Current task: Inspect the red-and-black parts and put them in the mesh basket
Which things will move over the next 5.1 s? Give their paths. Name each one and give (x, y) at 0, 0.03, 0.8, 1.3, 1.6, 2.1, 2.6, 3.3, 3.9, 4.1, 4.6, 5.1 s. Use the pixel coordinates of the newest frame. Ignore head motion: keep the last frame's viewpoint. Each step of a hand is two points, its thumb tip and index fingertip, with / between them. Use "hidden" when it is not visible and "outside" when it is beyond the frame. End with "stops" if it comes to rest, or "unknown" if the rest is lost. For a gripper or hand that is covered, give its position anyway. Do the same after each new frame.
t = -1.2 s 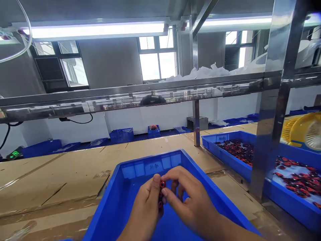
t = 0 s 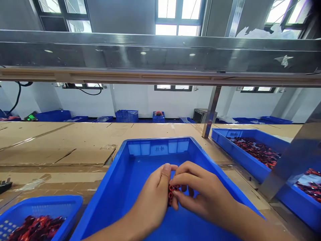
handful of red-and-black parts: (172, 194) (172, 193) (166, 192) (165, 189) (167, 193) (170, 193) (162, 189) (162, 186) (162, 192) (163, 194) (171, 200) (162, 196)
left hand: (172, 163)/(183, 173) (172, 163)/(183, 171) (164, 154)/(169, 179) (163, 150)/(167, 178) (165, 154)/(169, 182) (167, 161)/(175, 175) (171, 182)/(170, 167) (167, 168)/(176, 167) (158, 153)/(174, 158) (160, 156)/(183, 165) (172, 165)/(185, 175) (165, 161)/(179, 174)
right hand: (177, 192)/(170, 188) (177, 191)/(170, 188) (185, 182)/(182, 179) (198, 152)/(194, 158) (177, 192)/(175, 177) (181, 189)/(175, 183) (190, 169)/(188, 164) (200, 153)/(199, 161) (180, 197)/(173, 182) (180, 195)/(170, 190) (178, 199)/(172, 200) (193, 175)/(191, 181)

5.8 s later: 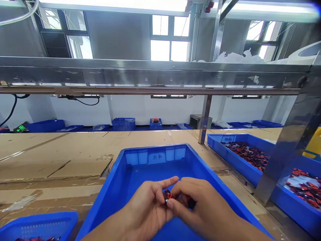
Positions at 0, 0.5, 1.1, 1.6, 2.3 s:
handful of red-and-black parts: (173, 198) (176, 191) (175, 196) (176, 200) (199, 180)
left hand: (165, 203)/(181, 180) (170, 187)/(183, 180) (171, 191)/(193, 203) (174, 190)/(194, 206) (175, 183)/(183, 185)
right hand: (173, 203)/(172, 206) (179, 173)/(191, 193) (178, 176)/(188, 195) (180, 178)/(188, 196) (188, 161)/(188, 176)

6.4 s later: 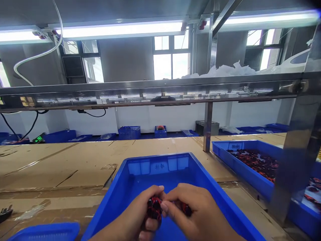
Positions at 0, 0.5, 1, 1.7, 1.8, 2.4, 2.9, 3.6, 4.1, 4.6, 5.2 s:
handful of red-and-black parts: (155, 208) (149, 198) (150, 198) (154, 203) (156, 207) (159, 212) (152, 222) (157, 221) (157, 214) (151, 209) (156, 218)
left hand: (162, 186)/(164, 206) (154, 179)/(160, 191) (154, 178)/(160, 190) (161, 184)/(165, 202) (164, 188)/(165, 207) (168, 192)/(168, 213) (162, 193)/(153, 230) (165, 194)/(158, 234) (165, 187)/(164, 216) (158, 187)/(167, 201) (160, 183)/(165, 217)
right hand: (165, 205)/(164, 209) (177, 216)/(167, 193) (161, 217)/(162, 194) (171, 210)/(165, 209) (172, 209)/(164, 202) (171, 205)/(160, 193) outside/(184, 226) outside/(163, 215) (164, 222)/(162, 196) (179, 173)/(175, 188) (162, 228)/(158, 207)

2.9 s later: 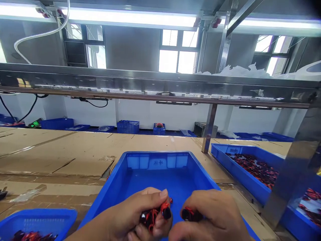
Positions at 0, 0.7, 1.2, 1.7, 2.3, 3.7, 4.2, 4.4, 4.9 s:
handful of red-and-black parts: (156, 215) (161, 214) (161, 208) (153, 202) (158, 211) (160, 218) (163, 222) hidden hidden
left hand: (167, 187)/(157, 222) (171, 188)/(162, 226) (169, 181)/(167, 209) (161, 181)/(169, 195) (163, 177)/(166, 210) (173, 194)/(169, 223) (180, 195)/(171, 234) unknown
right hand: outside/(188, 221) (168, 237)/(168, 209) (168, 216)/(166, 190) (184, 169)/(179, 183) (163, 221)/(159, 200) (176, 203)/(170, 201) (255, 215)/(251, 220) outside unknown

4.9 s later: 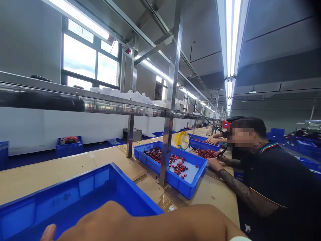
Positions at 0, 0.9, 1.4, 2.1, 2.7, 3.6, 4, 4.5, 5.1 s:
handful of red-and-black parts: hidden outside outside outside outside outside outside outside (99, 217)

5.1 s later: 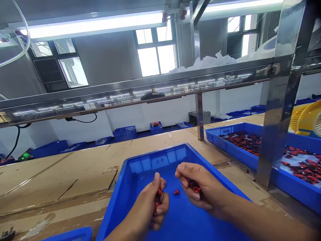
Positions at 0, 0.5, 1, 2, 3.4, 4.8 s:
handful of red-and-black parts: (192, 185) (184, 199) (195, 187) (193, 188) (176, 211) outside
left hand: (159, 170)/(165, 188) (151, 168)/(173, 203) (146, 166)/(163, 187) (165, 178)/(171, 175) (182, 197)/(180, 209) outside
right hand: (178, 163)/(177, 176) (174, 204)/(161, 194) (181, 171)/(179, 179) (177, 165)/(185, 184) (170, 212)/(170, 213) unknown

